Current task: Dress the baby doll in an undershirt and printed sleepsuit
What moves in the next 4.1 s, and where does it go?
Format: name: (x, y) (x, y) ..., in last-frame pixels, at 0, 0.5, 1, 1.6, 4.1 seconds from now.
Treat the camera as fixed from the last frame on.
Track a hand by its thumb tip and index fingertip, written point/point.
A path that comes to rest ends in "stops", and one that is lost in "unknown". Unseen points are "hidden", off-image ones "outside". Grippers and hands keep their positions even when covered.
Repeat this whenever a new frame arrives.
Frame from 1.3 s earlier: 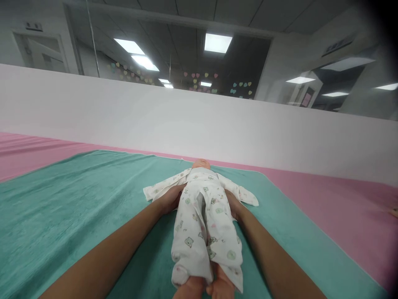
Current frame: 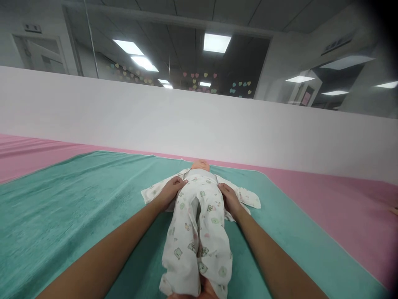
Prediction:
left hand: (187, 181)/(184, 185) (191, 180)/(193, 184) (190, 176)/(192, 179) (189, 185)/(181, 189) (193, 197)/(198, 193)
right hand: (219, 186)/(219, 191) (211, 186)/(207, 184) (214, 182)/(213, 187) (218, 189)/(217, 193) (215, 196)/(210, 192)

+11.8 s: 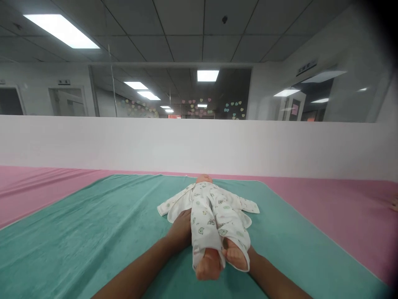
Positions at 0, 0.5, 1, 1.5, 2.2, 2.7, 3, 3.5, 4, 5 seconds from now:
baby doll: (211, 212) (211, 218) (210, 225) stops
white printed baby pants: (215, 223) (215, 239) (216, 258) stops
white printed baby shirt: (207, 192) (207, 192) (208, 197) (208, 198) (208, 197) (209, 202) (207, 203) (204, 206) (202, 207) (203, 203)

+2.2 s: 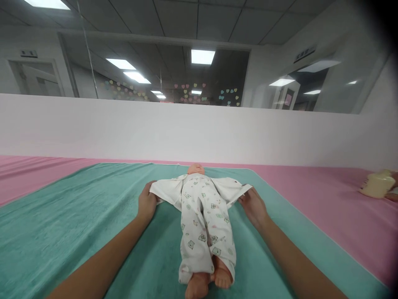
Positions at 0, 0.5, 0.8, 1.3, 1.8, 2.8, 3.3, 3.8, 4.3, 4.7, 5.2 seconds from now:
white printed baby shirt: (199, 184) (200, 190) (197, 191) (193, 193) (192, 194) (194, 190) (194, 192) (193, 192) (195, 197) (197, 199) (198, 199)
left hand: (154, 192)/(159, 183) (198, 219)/(209, 210) (198, 222)/(208, 216) (197, 221)/(207, 214) (196, 219)/(206, 206) (193, 206)/(196, 209) (196, 215)/(201, 214) (197, 215)/(195, 223) (188, 186)/(191, 183) (200, 176)/(200, 177) (195, 174)/(198, 176)
right hand: (246, 189)/(241, 187) (212, 216)/(206, 216) (217, 199)/(212, 195) (195, 182)/(195, 182) (188, 182)/(191, 184) (201, 176)/(201, 173) (204, 178)/(201, 175) unknown

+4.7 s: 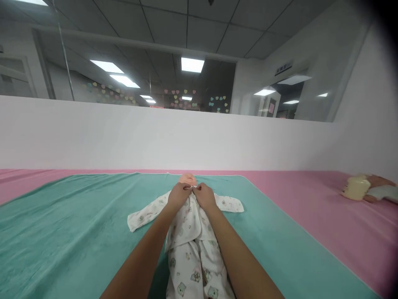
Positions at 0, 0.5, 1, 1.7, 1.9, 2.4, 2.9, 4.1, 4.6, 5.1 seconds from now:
left hand: (192, 189)/(192, 190) (186, 187)/(189, 189) (186, 188)/(188, 190) (187, 187)/(189, 189) (188, 187)/(189, 188) (189, 186)/(188, 188) (184, 188)/(187, 186) (186, 189)/(188, 188) (185, 189)/(187, 186) (184, 188)/(185, 183)
right hand: (196, 188)/(197, 191) (194, 184)/(192, 188) (195, 187)/(193, 189) (193, 185)/(191, 188) (195, 183)/(192, 188) (190, 189)/(192, 184) (191, 190)/(191, 183) (192, 191)/(189, 186) stops

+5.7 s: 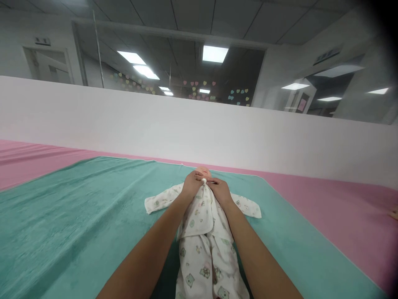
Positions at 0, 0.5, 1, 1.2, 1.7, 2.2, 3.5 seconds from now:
left hand: (202, 182)/(203, 177) (202, 181)/(206, 181) (200, 183)/(205, 182) (200, 182)/(206, 181) (206, 181)/(207, 184) (204, 189)/(208, 187) (206, 188)/(207, 191)
right hand: (208, 182)/(206, 180) (209, 183)/(207, 182) (209, 182)/(208, 183) (209, 181)/(209, 183) (210, 182)/(207, 182) (213, 196)/(212, 193) (211, 190)/(210, 191)

